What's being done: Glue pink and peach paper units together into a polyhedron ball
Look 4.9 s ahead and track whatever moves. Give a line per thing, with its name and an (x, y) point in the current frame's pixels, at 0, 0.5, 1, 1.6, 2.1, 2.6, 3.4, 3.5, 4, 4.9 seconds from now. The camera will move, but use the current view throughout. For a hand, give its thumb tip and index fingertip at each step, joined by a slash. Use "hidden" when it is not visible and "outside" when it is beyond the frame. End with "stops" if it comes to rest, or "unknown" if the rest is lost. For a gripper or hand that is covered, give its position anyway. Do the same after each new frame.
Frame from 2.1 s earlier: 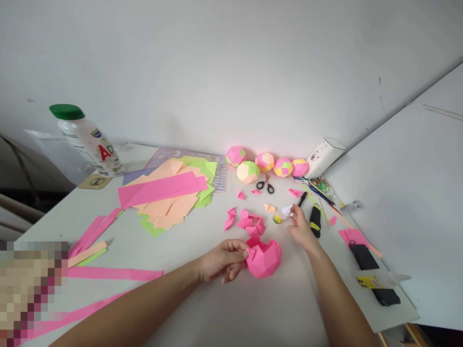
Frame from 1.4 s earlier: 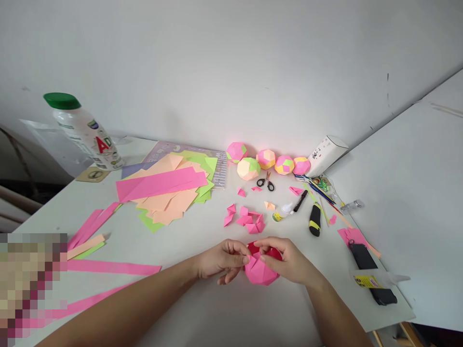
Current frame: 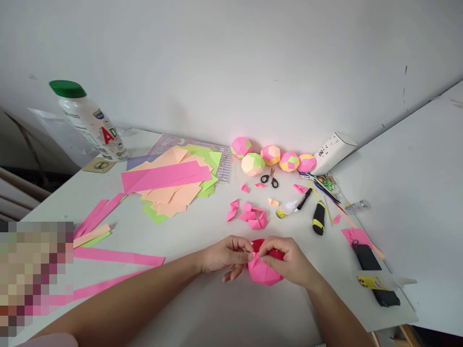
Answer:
unfinished pink paper polyhedron ball: (265, 264) (265, 265) (265, 265) (265, 266) (265, 266) (265, 267) (265, 243) (265, 244) (265, 246) (270, 238)
left hand: (256, 256)/(255, 261) (257, 259)/(257, 266) (258, 259)/(259, 267) (255, 260)/(258, 268) (255, 260)/(257, 269) (256, 261)/(257, 269) (257, 246)/(243, 244) (257, 246)/(244, 244) (259, 254)/(250, 250) (259, 252)/(256, 249)
right hand: (261, 256)/(259, 260) (260, 256)/(257, 260) (260, 258)/(257, 260) (258, 257)/(257, 259) (259, 258)/(258, 260) (259, 260)/(254, 255) (266, 242)/(266, 235) (263, 246)/(262, 236) (260, 248)/(257, 240) (266, 243)/(261, 231)

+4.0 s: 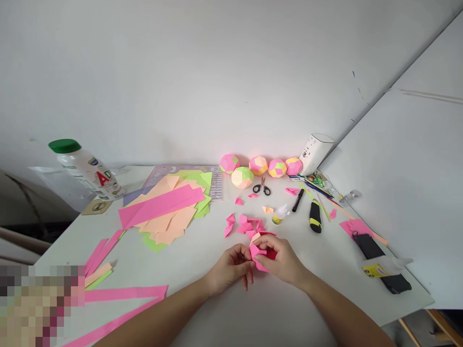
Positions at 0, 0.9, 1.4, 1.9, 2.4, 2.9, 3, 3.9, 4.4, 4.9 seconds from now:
unfinished pink paper polyhedron ball: (263, 253) (266, 244) (264, 248) (264, 250) (264, 252) (266, 261) (264, 263) (260, 257) (261, 255) (267, 270)
left hand: (257, 262)/(249, 260) (257, 260)/(255, 258) (256, 261)/(251, 262) (257, 261)/(249, 264) (255, 258)/(246, 261) (254, 258)/(252, 253) (255, 261)/(256, 252) (252, 255)/(254, 261) (256, 258)/(255, 261) (255, 282)/(256, 282)
right hand: (258, 256)/(254, 248) (263, 249)/(256, 239) (258, 256)/(258, 252) (260, 251)/(259, 246) (265, 244)/(262, 242) (263, 250)/(257, 248) (262, 253)/(255, 250) (263, 253)/(258, 243) (263, 254)/(258, 248) (276, 231)/(273, 232)

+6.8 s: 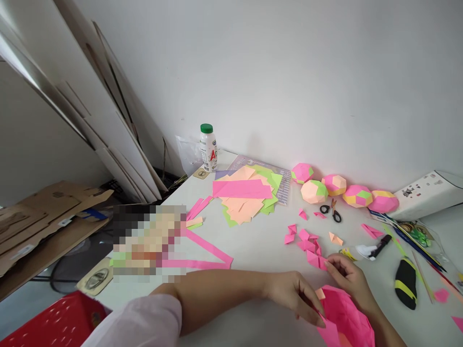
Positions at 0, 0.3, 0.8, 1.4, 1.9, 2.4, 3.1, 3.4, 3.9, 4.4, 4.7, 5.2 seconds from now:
unfinished pink paper polyhedron ball: (345, 321) (338, 314) (322, 305) (321, 300) (320, 318) (318, 317) (319, 319) stops
small glue bottle with yellow label: (357, 253) (357, 253) (357, 253) (357, 253) (352, 257) (363, 275) (355, 277) (356, 277) (359, 276) (355, 274) stops
folded pink paper unit: (316, 260) (312, 256) (320, 261) (324, 271) (326, 284) (324, 284) (325, 286) (325, 285) (323, 282) (325, 284) stops
left hand: (324, 328)/(325, 321) (326, 324)/(323, 317) (311, 290)/(312, 288) (310, 283)/(308, 284) (312, 295)/(310, 297) (312, 292)/(304, 293) stops
right hand: (326, 261)/(327, 267) (325, 261)/(326, 266) (325, 268)/(324, 270) (332, 276)/(334, 288) (343, 259)/(347, 250) (364, 271)/(360, 267) (354, 271)/(354, 265) (357, 277)/(355, 268) (366, 281)/(360, 267) (361, 271)/(356, 263) (358, 272)/(353, 264) (358, 274)/(352, 264)

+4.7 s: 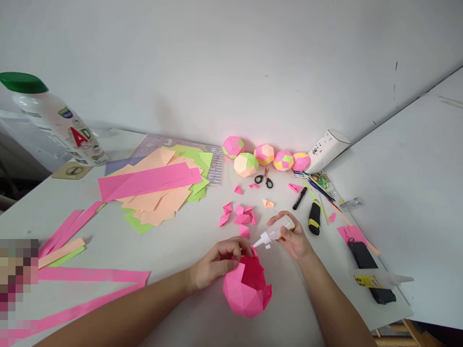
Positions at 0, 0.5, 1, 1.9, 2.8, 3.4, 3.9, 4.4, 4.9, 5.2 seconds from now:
unfinished pink paper polyhedron ball: (247, 287) (246, 289) (246, 289) (246, 289) (247, 289) (248, 289) (248, 289) (254, 277) (251, 277) (251, 279)
small glue bottle with yellow label: (277, 230) (278, 231) (278, 231) (278, 231) (280, 233) (285, 237) (286, 237) (293, 240) (280, 248) (279, 251)
left hand: (239, 266)/(232, 267) (240, 264)/(233, 267) (241, 265)/(233, 267) (241, 265)/(233, 268) (241, 267)/(233, 270) (241, 267)/(235, 271) (240, 265)/(236, 269) (246, 255)/(243, 263) stops
right hand: (280, 226)/(279, 220) (280, 228)/(278, 220) (281, 230)/(278, 221) (282, 228)/(280, 222) (282, 232)/(281, 225) (284, 234)/(281, 226) (285, 232)/(282, 224) (300, 239)/(296, 228) (287, 253)/(289, 241) (286, 257)/(287, 244)

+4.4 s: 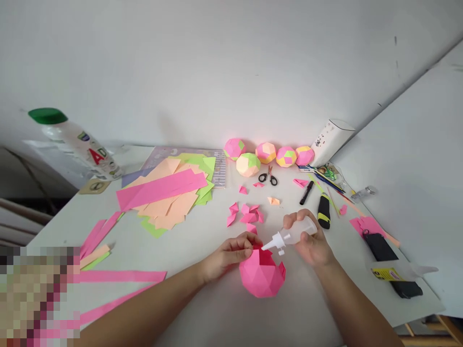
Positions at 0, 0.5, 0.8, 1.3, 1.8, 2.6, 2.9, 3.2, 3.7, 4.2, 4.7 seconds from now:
small glue bottle with yellow label: (294, 233) (286, 242) (286, 245) stops
right hand: (303, 232)/(299, 222) (291, 247)/(292, 235) (290, 251)/(291, 238) (289, 252)/(290, 240) (292, 251)/(291, 239) (292, 261)/(291, 246) (293, 261)/(292, 247) (290, 259)/(290, 246) (291, 256)/(290, 242) stops

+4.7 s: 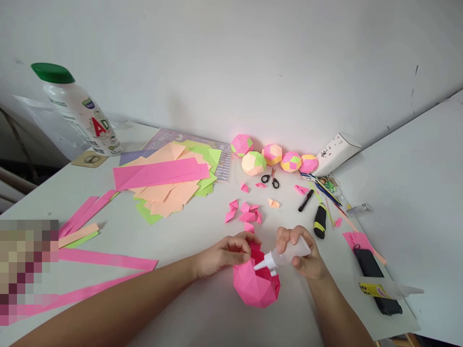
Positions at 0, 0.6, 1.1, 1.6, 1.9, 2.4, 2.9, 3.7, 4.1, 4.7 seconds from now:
small glue bottle with yellow label: (288, 254) (287, 251) (287, 251) (289, 253) (289, 254) (289, 255) (295, 220) (297, 215) stops
right hand: (297, 261)/(294, 247) (293, 260)/(292, 246) (293, 260)/(292, 246) (293, 262)/(291, 249) (293, 261)/(293, 248) (295, 264)/(293, 250) (305, 221)/(302, 218) (290, 213)/(302, 206) (293, 219)/(306, 206) (261, 238)/(261, 248)

